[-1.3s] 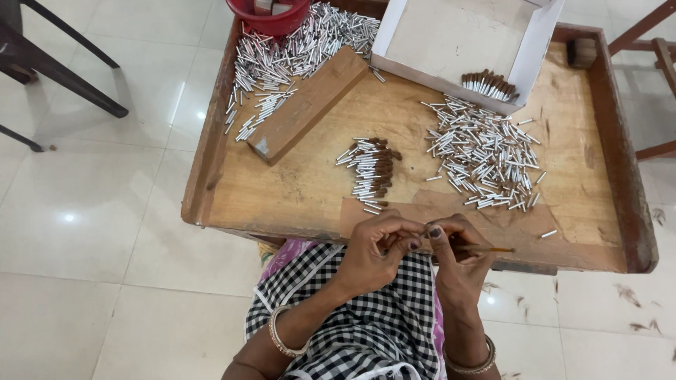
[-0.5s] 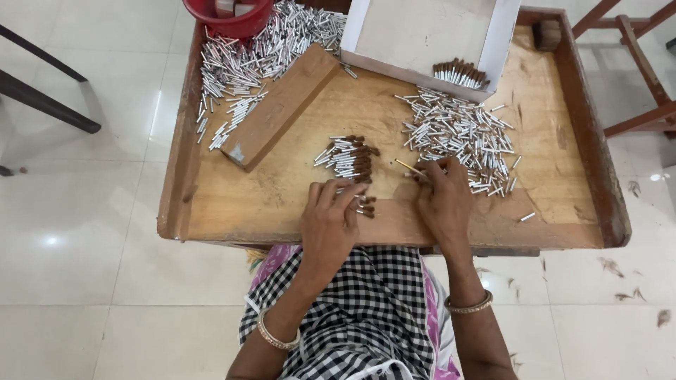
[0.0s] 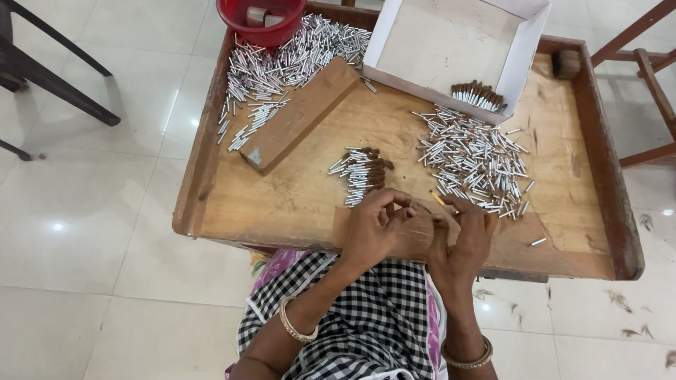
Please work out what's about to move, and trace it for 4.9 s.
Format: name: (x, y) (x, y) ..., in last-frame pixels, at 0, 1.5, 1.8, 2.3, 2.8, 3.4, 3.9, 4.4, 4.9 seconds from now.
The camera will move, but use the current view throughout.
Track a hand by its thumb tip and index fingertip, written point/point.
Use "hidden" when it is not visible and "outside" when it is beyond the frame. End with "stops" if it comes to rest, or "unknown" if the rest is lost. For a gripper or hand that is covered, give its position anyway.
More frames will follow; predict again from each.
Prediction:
thin yellow-tipped stick tool: (446, 205) hidden (421, 245) (449, 240) (410, 221) (429, 232) (417, 237) (465, 251) hidden
silver ferrule with brown bristles: (407, 210) (402, 216) (397, 218) (404, 235) (369, 202) hidden hidden hidden hidden
silver ferrule with brown bristles: hidden hidden hidden hidden (401, 227) (386, 217) (392, 224) (412, 240) (407, 232)
left hand: (413, 212)/(412, 203) (405, 226)/(407, 220) (398, 222)/(397, 219) (402, 238)/(401, 231) (370, 206)/(373, 194) (394, 221)/(392, 215) (397, 226)/(400, 222) (403, 245)/(410, 238) (407, 239)/(414, 237)
right hand: (439, 213)/(443, 200) (431, 227)/(422, 214) (411, 230)/(409, 235) (412, 228)/(410, 223) (414, 227)/(414, 218) (434, 235)/(426, 226) (422, 240)/(413, 231) (421, 234)/(418, 235) (409, 238)/(414, 242)

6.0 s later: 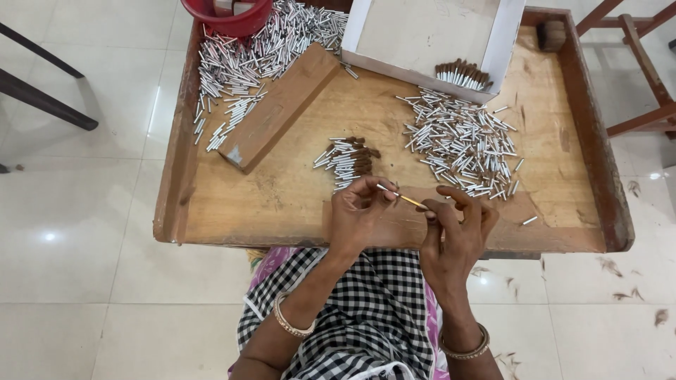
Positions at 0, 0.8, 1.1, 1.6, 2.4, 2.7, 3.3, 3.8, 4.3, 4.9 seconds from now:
thin yellow-tipped stick tool: (420, 206) (457, 215) (449, 212) (440, 208) (420, 213) (412, 223) (452, 242) (423, 195) (401, 159) (415, 208)
silver ferrule with brown bristles: (386, 190) (411, 204) (407, 193) (371, 188) hidden hidden hidden hidden hidden hidden
silver ferrule with brown bristles: hidden hidden hidden (419, 221) (386, 206) (380, 207) (403, 225) (382, 206) (362, 197) hidden
silver ferrule with brown bristles: hidden (390, 157) (390, 157) (390, 157) (390, 157) (390, 157) (390, 157) (390, 157) (390, 157) (390, 210)
left hand: (394, 194)/(393, 188) (407, 208)/(413, 199) (403, 201)/(411, 189) (368, 193)/(376, 182) (387, 206)/(386, 204) (387, 210)/(385, 207) (393, 230)/(401, 222) (384, 213)/(391, 213) (357, 200)/(364, 190) (387, 212)/(394, 199)
right hand: (435, 213)/(426, 205) (417, 200)/(418, 197) (427, 195)/(426, 182) (431, 203)/(430, 198) (412, 225)/(412, 207) (429, 230)/(418, 220) (409, 223)/(410, 221) (403, 223)/(402, 207) (406, 164)/(405, 161) (416, 212)/(408, 196)

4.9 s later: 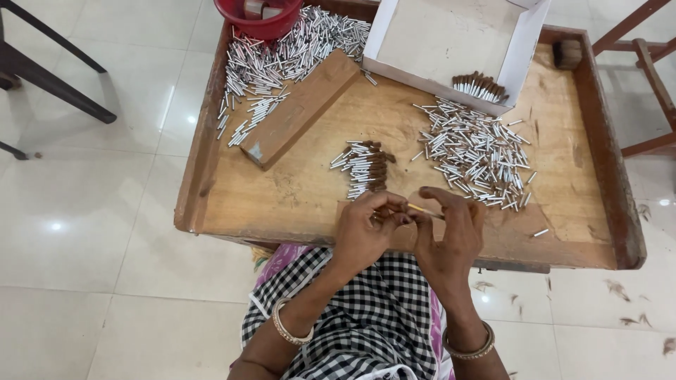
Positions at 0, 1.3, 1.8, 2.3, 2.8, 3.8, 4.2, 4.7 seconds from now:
thin yellow-tipped stick tool: (428, 212) hidden (452, 221) (405, 240) (428, 179) (432, 216) (423, 221) (465, 236)
silver ferrule with brown bristles: (402, 214) (406, 213) (406, 217) (395, 215) (376, 205) hidden hidden hidden
silver ferrule with brown bristles: hidden hidden hidden hidden hidden (396, 197) (402, 208) (415, 224)
left hand: (400, 216)/(407, 203) (399, 220)/(405, 213) (400, 225)/(406, 215) (401, 221)/(400, 216) (384, 206)/(389, 193) (401, 200)/(404, 197) (406, 209)/(409, 206) (411, 227)/(420, 222)
right hand: (429, 217)/(423, 200) (422, 216)/(418, 202) (423, 215)/(412, 213) (414, 230)/(410, 229) (442, 192)/(437, 180) (448, 226)/(438, 215) (433, 222)/(425, 214) (423, 219)/(422, 217)

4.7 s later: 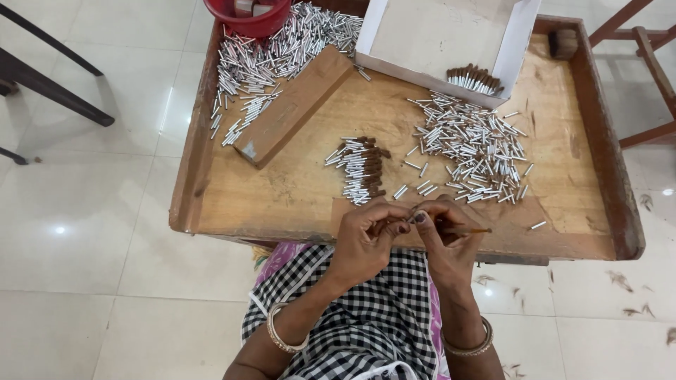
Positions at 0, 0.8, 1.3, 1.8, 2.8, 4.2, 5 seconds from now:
thin yellow-tipped stick tool: (461, 230) hidden hidden (435, 207) (465, 235) (437, 209) (459, 238)
silver ferrule with brown bristles: (410, 220) (394, 203) (384, 200) hidden hidden hidden hidden
silver ferrule with brown bristles: (394, 213) (394, 213) (394, 213) (409, 220) (409, 224) hidden hidden
silver ferrule with brown bristles: (399, 191) (399, 191) (399, 191) (399, 191) (399, 191) (395, 202) (411, 223)
left hand: (406, 223)/(414, 217) (392, 212)/(400, 214) (376, 211)/(388, 200) (402, 225)/(407, 210) (401, 230)/(409, 220) (400, 203)/(400, 198) (403, 229)/(412, 221)
right hand: (418, 214)/(417, 212) (418, 215)/(414, 216) (407, 213)/(408, 196) (429, 216)/(427, 204) (416, 222)/(416, 218) (430, 214)/(428, 200) (418, 221)/(418, 214)

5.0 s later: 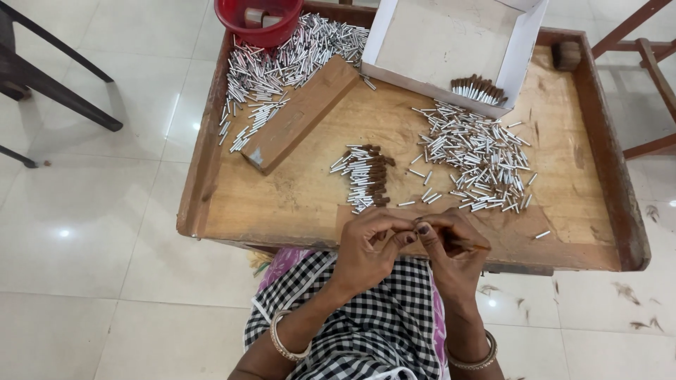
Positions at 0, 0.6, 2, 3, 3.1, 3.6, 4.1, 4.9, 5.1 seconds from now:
thin yellow-tipped stick tool: (463, 244) (414, 255) (417, 221) (404, 244) (434, 209) (443, 233) (424, 228) (425, 204) (425, 198)
silver ferrule with brown bristles: (415, 229) (391, 219) hidden hidden hidden hidden hidden hidden hidden
silver ferrule with brown bristles: (406, 204) (406, 204) (386, 206) (382, 215) (374, 209) hidden hidden hidden hidden
silver ferrule with brown bristles: (434, 198) (434, 198) (434, 198) (434, 198) (432, 202) (421, 224) (391, 212) (414, 233) (409, 223)
left hand: (407, 235)/(415, 226) (398, 232)/(406, 227) (389, 207)/(392, 207) (383, 223)/(391, 216) (369, 211)/(378, 201) (407, 220)/(409, 218) (400, 216)/(399, 212) (406, 241)/(415, 234) (409, 230)/(415, 229)
right hand: (422, 227)/(422, 220) (409, 236)/(408, 232) (424, 223)/(419, 218) (419, 235)/(413, 229) (440, 218)/(432, 204) (427, 226)/(432, 214) (444, 237)/(433, 227) (423, 230)/(419, 224) (412, 235)/(416, 228)

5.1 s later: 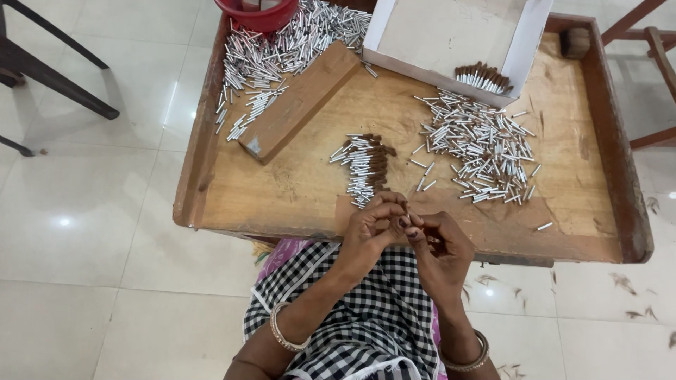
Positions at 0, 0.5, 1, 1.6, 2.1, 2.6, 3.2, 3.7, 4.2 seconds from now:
thin yellow-tipped stick tool: (425, 189) (425, 176) (430, 207) (433, 211) (430, 203) (428, 197) (434, 207) (419, 214) (472, 237)
silver ferrule with brown bristles: (408, 214) (371, 194) hidden hidden hidden hidden hidden hidden hidden
silver ferrule with brown bristles: (429, 185) (412, 192) (395, 200) (398, 197) (411, 213) (376, 195) hidden hidden hidden
silver ferrule with brown bristles: (420, 183) (420, 183) (420, 183) (420, 183) (420, 183) (411, 190) (399, 200) (393, 201) (420, 221)
left hand: (408, 222)/(414, 221) (370, 194)/(379, 180) (400, 202)/(399, 199) (394, 202)/(397, 200) (413, 224)/(417, 218) (368, 199)/(380, 188) (406, 205)/(407, 203) (400, 203)/(398, 201) (413, 229)/(418, 219)
right hand: (411, 227)/(415, 220) (443, 196)/(436, 179) (431, 219)/(434, 207) (430, 217)/(429, 211) (435, 217)/(429, 207) (437, 200)/(427, 186) (442, 216)/(439, 203) (430, 219)/(424, 213) (428, 216)/(424, 214)

